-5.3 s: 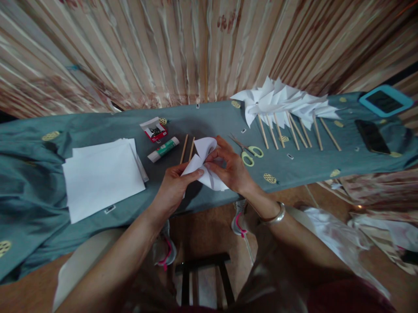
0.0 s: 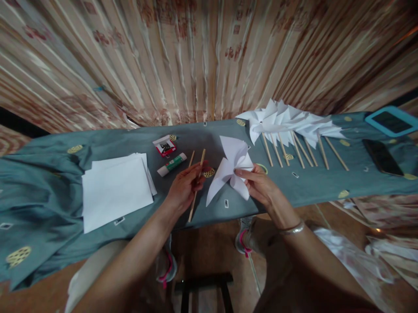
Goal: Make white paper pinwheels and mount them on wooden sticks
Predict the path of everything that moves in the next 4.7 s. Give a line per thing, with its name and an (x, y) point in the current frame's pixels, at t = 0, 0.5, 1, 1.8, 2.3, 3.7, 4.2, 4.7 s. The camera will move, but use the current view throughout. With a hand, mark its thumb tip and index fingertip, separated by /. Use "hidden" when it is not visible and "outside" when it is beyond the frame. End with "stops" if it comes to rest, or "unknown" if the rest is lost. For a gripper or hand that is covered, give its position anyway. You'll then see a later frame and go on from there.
white paper pinwheel: (233, 170) (232, 172) (237, 176) (235, 181) (235, 181) (219, 183) stops
wooden stick: (197, 186) (193, 192) (194, 198) (193, 208) (194, 206) hidden hidden hidden
left hand: (207, 168)/(209, 165) (203, 167)/(207, 179) (209, 174)/(210, 176) (208, 172)/(215, 175) (209, 174)/(213, 180) (220, 184)/(217, 189) stops
right hand: (234, 173)/(235, 168) (233, 175)/(233, 169) (235, 183)/(233, 172) (233, 188)/(229, 177) (234, 187)/(229, 177) (219, 186)/(222, 177) stops

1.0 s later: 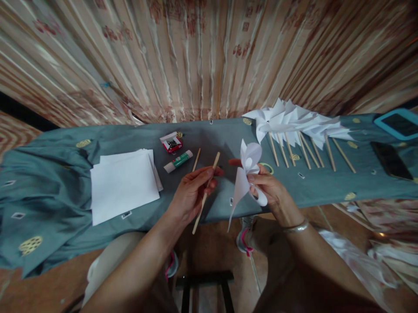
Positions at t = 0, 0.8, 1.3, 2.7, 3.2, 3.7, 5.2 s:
white paper pinwheel: (246, 174) (243, 179) (242, 179) (226, 180) stops
wooden stick: (206, 193) (204, 204) (205, 201) hidden hidden hidden hidden
left hand: (219, 171)/(219, 173) (217, 168)/(223, 172) (219, 171)/(221, 177) (228, 181)/(225, 186) stops
right hand: (244, 181)/(240, 170) (241, 185)/(236, 175) (242, 185)/(236, 174) (227, 183)/(229, 174) stops

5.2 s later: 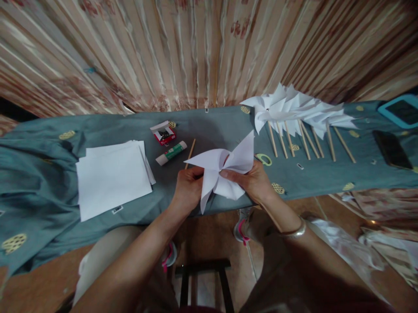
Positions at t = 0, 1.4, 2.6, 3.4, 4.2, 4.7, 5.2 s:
left hand: (220, 173)/(218, 180) (221, 174)/(218, 180) (221, 175)/(219, 175) (214, 175)/(216, 174) (215, 175)/(217, 178) stops
right hand: (220, 173)/(221, 168) (220, 175)/(221, 168) (219, 174)/(221, 171) (215, 175)/(216, 174) (214, 175)/(215, 173) (214, 175)/(215, 175) (213, 176)/(215, 178)

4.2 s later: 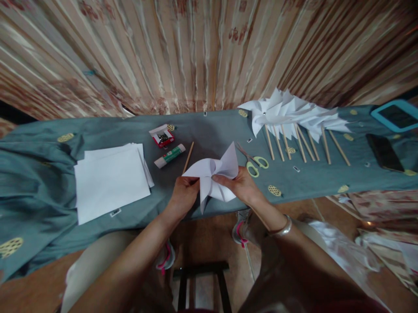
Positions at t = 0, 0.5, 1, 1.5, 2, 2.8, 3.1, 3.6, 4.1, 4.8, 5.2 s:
left hand: (213, 179)/(215, 181) (211, 179)/(213, 182) (211, 181)/(212, 185) (211, 180)/(213, 183) (209, 180)/(212, 183) (210, 183)/(211, 190) (207, 183)/(211, 190) (204, 184)/(212, 187) (204, 183)/(208, 190) (206, 182)/(208, 192) (205, 180)/(210, 187)

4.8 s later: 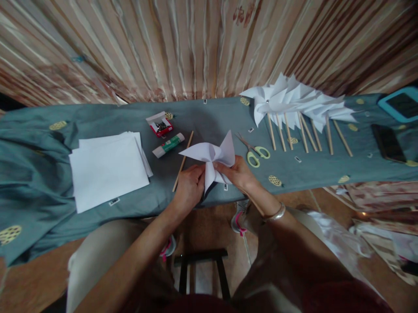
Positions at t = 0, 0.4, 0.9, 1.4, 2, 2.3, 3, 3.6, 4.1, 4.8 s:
white paper pinwheel: (212, 162) (212, 160) (212, 160) (213, 162) (211, 157) (210, 152) (198, 130) (191, 125) (196, 127) (210, 113)
wooden stick: hidden hidden hidden hidden hidden hidden (188, 178) (188, 177) (190, 178) (202, 161)
left hand: (205, 171)/(207, 181) (204, 169)/(209, 176) (204, 171)/(209, 178) (204, 174)/(207, 185) (206, 168)/(209, 176) (209, 164)/(209, 172) (203, 148)/(197, 152) (197, 142)/(194, 151) (202, 146)/(197, 154) (205, 152)/(206, 149)
right hand: (211, 165)/(213, 166) (211, 163)/(212, 163) (213, 161)/(214, 161) (212, 165)/(214, 165) (213, 160)/(213, 159) (215, 156)/(214, 150) (231, 142)/(225, 148) (193, 181)/(193, 175) (187, 187)/(190, 181) (195, 171)/(200, 170)

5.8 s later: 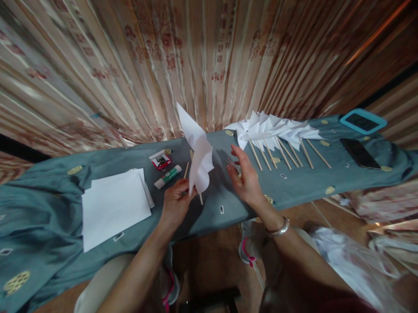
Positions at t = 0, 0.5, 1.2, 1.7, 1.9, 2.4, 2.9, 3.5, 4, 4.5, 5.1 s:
white paper pinwheel: (199, 157) (210, 162) (214, 164) (226, 165) (227, 162) (213, 161) (213, 160) (213, 156) (197, 142) (203, 140) (235, 154)
wooden stick: (197, 183) (205, 188) (205, 186) (216, 192) (217, 193) (211, 193) (210, 196) (208, 193) (199, 181) (202, 180) (221, 194)
left hand: (199, 189)/(201, 186) (205, 194)/(208, 192) (207, 194)/(210, 192) (218, 202)/(220, 203) (219, 203)/(223, 204) (213, 198)/(216, 198) (215, 199)/(212, 193) (212, 195)/(207, 189) (202, 184)/(197, 179) (208, 191)/(206, 186) (223, 208)/(225, 206)
right hand: (229, 166)/(230, 147) (226, 174)/(214, 160) (235, 169)/(226, 154) (232, 161)/(225, 146) (227, 164)/(215, 162) (235, 166)/(225, 168) (236, 165)/(228, 147) (234, 163)/(229, 160) (196, 213)/(197, 216) (223, 180)/(220, 185) (250, 160)/(243, 139)

